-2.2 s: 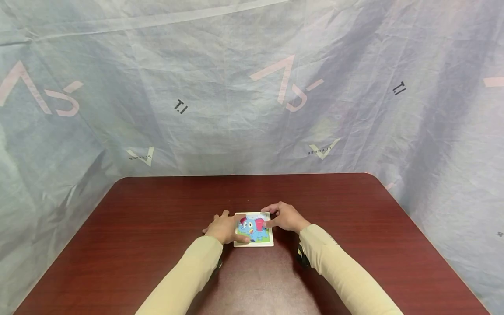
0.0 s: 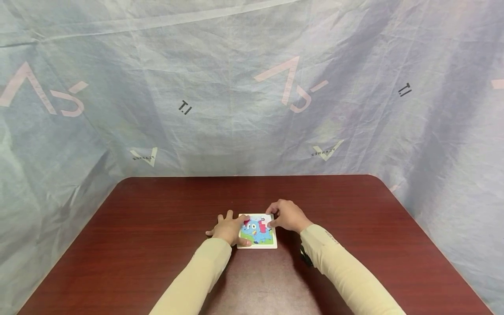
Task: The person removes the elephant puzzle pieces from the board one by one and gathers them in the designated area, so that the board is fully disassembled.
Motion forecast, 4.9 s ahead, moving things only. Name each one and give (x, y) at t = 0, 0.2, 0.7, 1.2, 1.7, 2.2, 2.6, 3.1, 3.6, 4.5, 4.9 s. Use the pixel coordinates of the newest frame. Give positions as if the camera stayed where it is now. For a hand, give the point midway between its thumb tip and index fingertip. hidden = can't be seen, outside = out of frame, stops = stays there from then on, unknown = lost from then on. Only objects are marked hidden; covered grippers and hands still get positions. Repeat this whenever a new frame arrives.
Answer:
white and pink corner puzzle piece: (267, 220) (267, 220) (267, 220) (268, 219) (268, 218) (268, 217) (268, 216) (279, 214) (285, 216) stops
right hand: (270, 222) (269, 222) (270, 222) (269, 220) (269, 221) (270, 220) (273, 217) (285, 215) (289, 218) (287, 215) (283, 219)

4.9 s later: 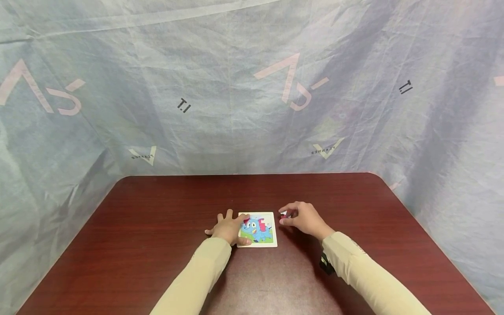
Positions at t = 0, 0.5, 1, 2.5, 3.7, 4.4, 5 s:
right hand: (283, 218) (275, 223) stops

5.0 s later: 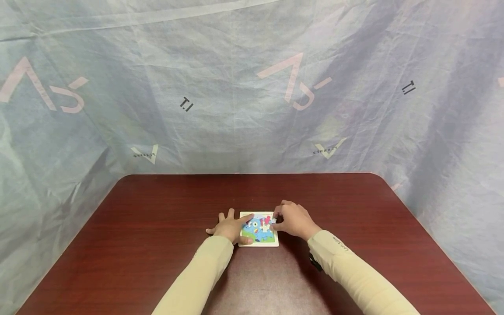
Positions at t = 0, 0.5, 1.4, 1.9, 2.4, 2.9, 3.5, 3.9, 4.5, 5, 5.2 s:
pink and blue edge puzzle piece: (270, 220) (271, 220) (281, 212) (293, 209) (301, 210) stops
right hand: (275, 225) (276, 223) (286, 215) (299, 210) (308, 212) (309, 216) (308, 216) (304, 216) (295, 219) (287, 225) (284, 227)

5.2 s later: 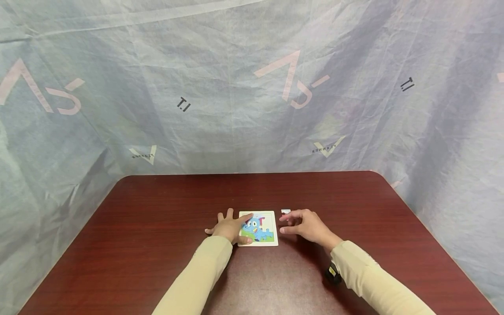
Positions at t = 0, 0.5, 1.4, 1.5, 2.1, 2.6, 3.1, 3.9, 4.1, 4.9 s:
blue and green corner puzzle piece: (269, 236) (269, 236) (268, 236) (268, 236) (268, 235) (268, 234) (272, 231) (271, 230) (272, 230) (280, 222)
right hand: (283, 227) (277, 231) (272, 235) (272, 235) (272, 235) (272, 234) (275, 233) (278, 233) (279, 233) (287, 224)

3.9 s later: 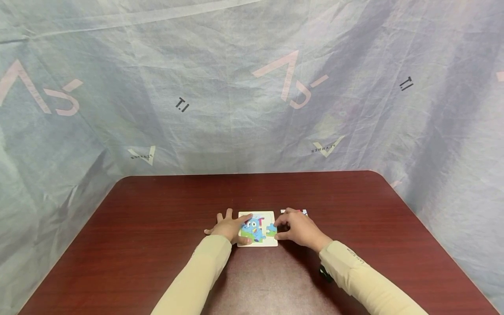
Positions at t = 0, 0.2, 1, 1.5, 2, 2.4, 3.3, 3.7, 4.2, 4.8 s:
blue and green corner puzzle piece: (271, 230) (272, 230) (280, 223) (291, 213) (304, 210) (312, 210) (316, 213) stops
right hand: (278, 233) (278, 233) (286, 224) (299, 215) (311, 210) (317, 212) (323, 215) (322, 214) (312, 213) (298, 214)

